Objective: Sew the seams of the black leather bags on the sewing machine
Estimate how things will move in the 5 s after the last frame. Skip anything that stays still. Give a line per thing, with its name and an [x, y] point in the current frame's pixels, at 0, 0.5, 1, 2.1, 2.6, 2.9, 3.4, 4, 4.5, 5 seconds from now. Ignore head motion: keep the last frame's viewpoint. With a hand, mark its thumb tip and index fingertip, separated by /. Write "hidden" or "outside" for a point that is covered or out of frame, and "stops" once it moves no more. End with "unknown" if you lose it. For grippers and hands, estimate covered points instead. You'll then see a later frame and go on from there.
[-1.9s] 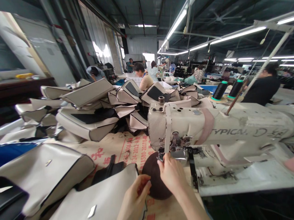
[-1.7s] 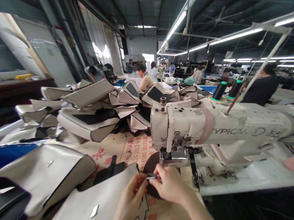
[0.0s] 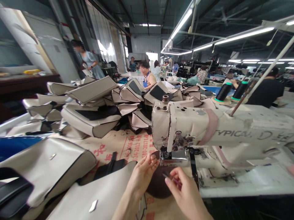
pink thread snips: [171, 179] [167, 156] [166, 157] [166, 164] [170, 159] [170, 159] [167, 157] [171, 171] [172, 172] [173, 173]
left hand: [152, 158]/[152, 159] [148, 172]/[149, 178] [149, 174]/[151, 180] [149, 176]/[151, 176] [148, 178]/[150, 178] [148, 177]/[150, 176] [152, 172]/[154, 172] [159, 159]/[160, 162] [155, 164]/[155, 164] [151, 165]/[151, 164]
right hand: [168, 179]/[170, 179] [167, 158]/[169, 158] [166, 158]/[167, 159] [167, 164]/[168, 166] [168, 159]/[170, 160] [168, 159]/[170, 161] [167, 157]/[168, 159] [167, 169]/[168, 171] [169, 157]/[166, 157] [169, 170]/[166, 172]

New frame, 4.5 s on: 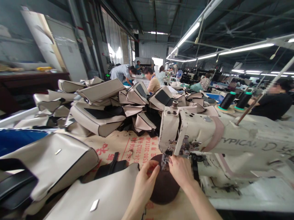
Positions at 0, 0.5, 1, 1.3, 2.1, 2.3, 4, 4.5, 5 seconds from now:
pink thread snips: [176, 176] [177, 177] [178, 179] [178, 169] outside [216, 210] hidden hidden hidden
left hand: [160, 166]/[159, 166] [157, 166]/[156, 165] [173, 155]/[171, 150] [174, 168]/[171, 176] [173, 206]/[181, 191] [184, 206]/[190, 203] [164, 178]/[165, 179] unknown
right hand: [173, 161]/[170, 160] [174, 173]/[170, 175] [172, 177]/[173, 186] [172, 168]/[173, 176] [188, 214]/outside [198, 203]/[191, 203] [188, 182]/[192, 207] [171, 182]/[168, 190] [181, 177]/[181, 187]

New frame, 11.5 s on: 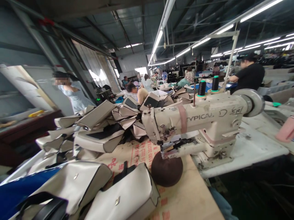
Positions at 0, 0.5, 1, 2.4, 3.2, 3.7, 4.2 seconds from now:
cream leather bag with black lining and flap: [124, 196] [124, 196] [124, 196] hidden outside [159, 217] [158, 215]
pink thread snips: hidden [195, 170] [171, 152] hidden [190, 207] hidden hidden

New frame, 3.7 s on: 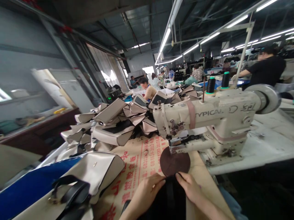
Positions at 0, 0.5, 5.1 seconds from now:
right hand: [176, 174]/[174, 183] [174, 172]/[171, 182] [212, 147]/[213, 154]

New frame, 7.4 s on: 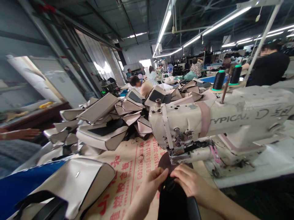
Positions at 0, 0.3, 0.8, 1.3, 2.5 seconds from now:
cream leather bag with black lining and flap: [175, 200] [176, 203] [176, 201] [173, 201] [167, 178]
left hand: [169, 171]/[165, 181] [162, 196]/[167, 180] [165, 183]/[171, 180] [159, 190]/[163, 182] [163, 166]/[164, 171]
right hand: [176, 182]/[170, 180] [177, 181]/[171, 180] [176, 180]/[171, 182] [175, 180]/[172, 182] [180, 154]/[179, 151]

